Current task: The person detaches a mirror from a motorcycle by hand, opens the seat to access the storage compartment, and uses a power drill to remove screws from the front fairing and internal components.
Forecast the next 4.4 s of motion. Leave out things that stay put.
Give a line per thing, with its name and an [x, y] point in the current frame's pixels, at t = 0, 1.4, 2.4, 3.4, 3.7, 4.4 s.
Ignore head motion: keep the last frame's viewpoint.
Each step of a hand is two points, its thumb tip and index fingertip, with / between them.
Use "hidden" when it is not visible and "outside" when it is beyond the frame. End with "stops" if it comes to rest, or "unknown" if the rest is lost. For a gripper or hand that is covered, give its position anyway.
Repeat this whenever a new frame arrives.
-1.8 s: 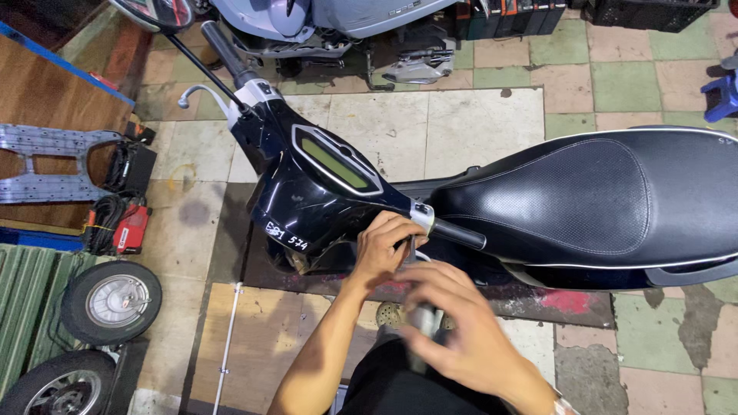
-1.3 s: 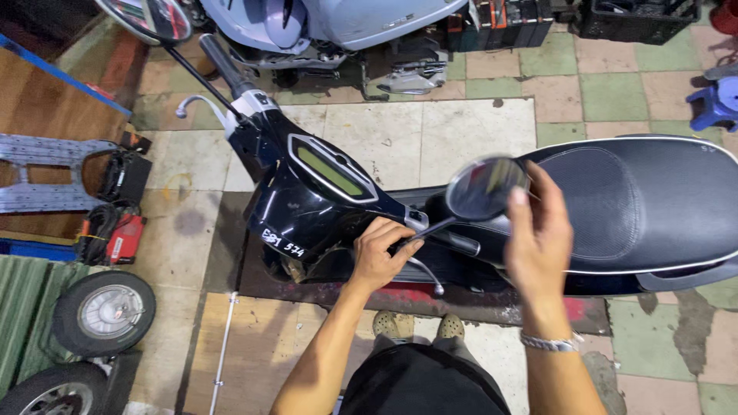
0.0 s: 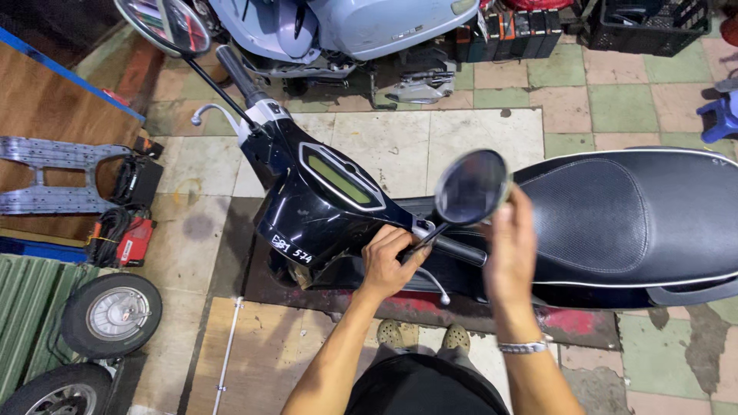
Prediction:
round mirror with chrome stem: [469, 190] [508, 222] [524, 210] [610, 163] [628, 182] [654, 193]
left hand: [428, 249]/[419, 243] [435, 253]/[420, 248] [477, 299]/[476, 308] [558, 240]/[544, 220] [537, 227]/[528, 222] [522, 222]/[515, 214]
right hand: [505, 207]/[501, 183] [535, 249]/[565, 223] [480, 255]/[477, 255] [570, 206]/[562, 212] [567, 208]/[559, 214] [581, 210]/[572, 221]

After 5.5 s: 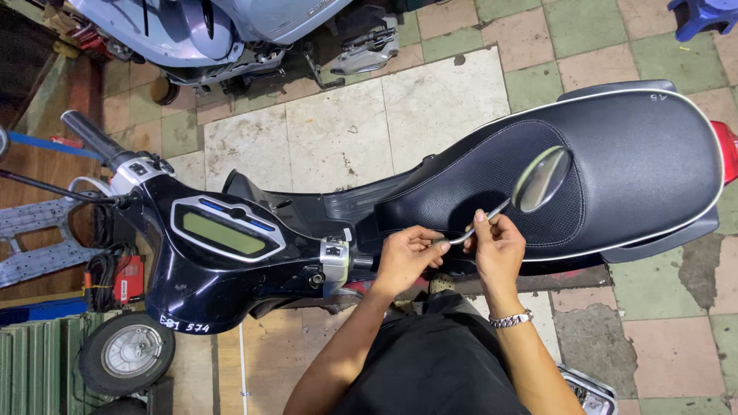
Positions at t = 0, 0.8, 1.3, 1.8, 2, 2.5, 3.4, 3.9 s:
round mirror with chrome stem: [539, 182] [525, 176] [500, 155] [480, 164] stops
round mirror with black stem: [2, 143] [2, 143] [2, 143] [2, 143] [2, 143] [2, 143] [27, 111] [68, 116]
left hand: [446, 245]/[444, 238] [442, 259]/[453, 243] [451, 267]/[452, 248] [445, 276]/[448, 261] [443, 280]/[445, 265] [224, 290]/[222, 279] [90, 200]/[93, 181] [168, 192]/[175, 168]
right hand: [479, 212]/[473, 227] [477, 209]/[472, 223] [485, 200]/[495, 207] [482, 207]/[496, 210] [482, 209]/[499, 210] [372, 183]/[381, 179] outside outside

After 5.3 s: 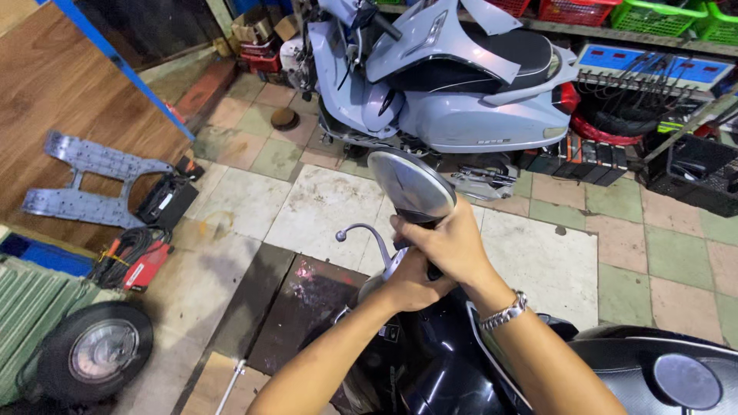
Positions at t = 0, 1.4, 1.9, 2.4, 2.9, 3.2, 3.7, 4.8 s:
round mirror with black stem: [412, 187] [438, 184] [458, 210] [449, 241] [410, 284] [364, 287] [318, 311] [307, 392]
left hand: [453, 273]/[436, 235] [375, 187]/[420, 194] [389, 198]/[411, 202] [415, 192]/[443, 221] [429, 276]/[422, 301] [423, 278]/[408, 295] [412, 281]/[406, 284] [422, 284]/[412, 276]
right hand: [397, 222]/[402, 203] [403, 251]/[406, 268] [418, 247]/[414, 257] [411, 220]/[443, 230] [445, 225]/[440, 237] [433, 256]/[441, 280] [387, 321]/[410, 316] [408, 357]/[410, 343]

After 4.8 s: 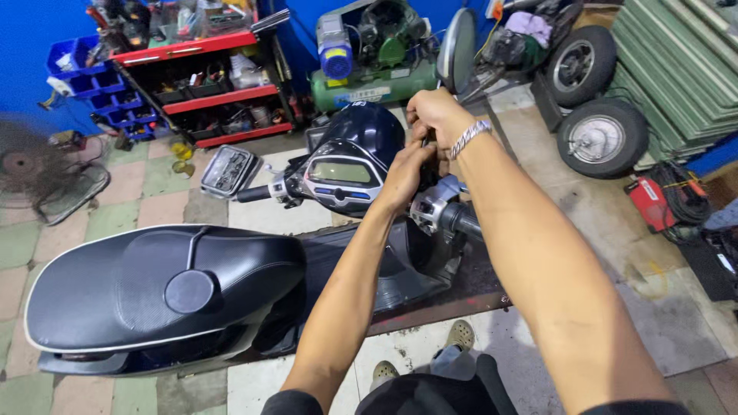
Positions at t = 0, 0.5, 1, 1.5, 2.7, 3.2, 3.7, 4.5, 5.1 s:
round mirror with black stem: [457, 55] [415, 57] [331, 122] [405, 222] [498, 27] [336, 99] [441, 187] [492, 60] [371, 75]
left hand: [428, 149]/[438, 153] [438, 162]/[440, 151] [431, 179]/[430, 161] [421, 192]/[416, 175] [493, 38]/outside [317, 92]/[314, 78] [422, 222]/[437, 218] [517, 40]/[515, 3] [358, 58]/[363, 63]
right hand: [411, 102]/[414, 109] [404, 125]/[408, 132] [378, 149]/[348, 128] [421, 188]/[388, 179] [414, 137]/[416, 136] [366, 133]/[379, 136] [415, 127]/[405, 134] [422, 122]/[434, 118] [385, 119]/[396, 108]

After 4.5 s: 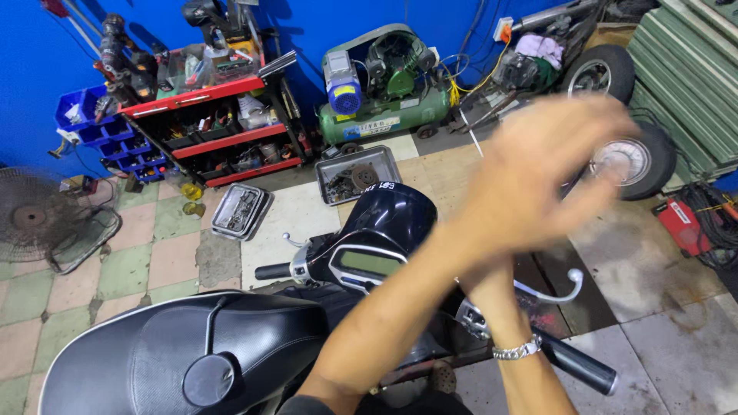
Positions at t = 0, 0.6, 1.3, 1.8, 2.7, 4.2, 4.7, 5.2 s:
round mirror with black stem: [565, 179] [408, 172] [543, 329] [571, 332] [421, 160] [500, 331] [596, 214] [362, 226]
left hand: [615, 186]/[618, 151] [392, 154]/[396, 155] [531, 385]/[549, 361] [450, 293]/[441, 263] [480, 280]/[465, 254] [481, 269]/[479, 260] [482, 263]/[475, 257] [466, 279]/[460, 261]
right hand: [468, 221]/[482, 215] [428, 225]/[439, 208] [495, 256]/[479, 255] [531, 241]/[496, 259] [412, 220]/[441, 234] [470, 277]/[465, 270] [523, 223]/[496, 227] [405, 252]/[418, 253]

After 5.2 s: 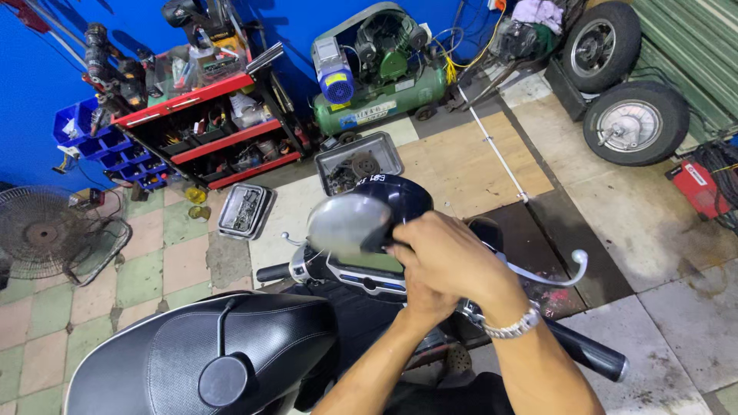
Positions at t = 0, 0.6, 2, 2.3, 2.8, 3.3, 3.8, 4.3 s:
round mirror with chrome stem: [223, 379] [223, 379] [223, 379] [223, 379] [223, 379] [223, 379] [219, 377] [309, 374]
round mirror with black stem: [352, 226] [571, 288] [367, 189] [303, 222] [286, 254] [260, 249] [279, 330] [343, 326]
left hand: [464, 271]/[457, 253] [471, 258]/[465, 245] [329, 297]/[330, 286] [275, 313]/[286, 306] [246, 377]/[244, 371] [275, 369]/[288, 383] [239, 360]/[225, 364] [281, 355]/[286, 348]
right hand: [395, 252]/[409, 251] [495, 256]/[484, 235] [328, 248]/[334, 241] [272, 283]/[280, 271] [239, 317]/[249, 307] [256, 317]/[265, 319] [311, 367]/[317, 385] [357, 361]/[349, 369]

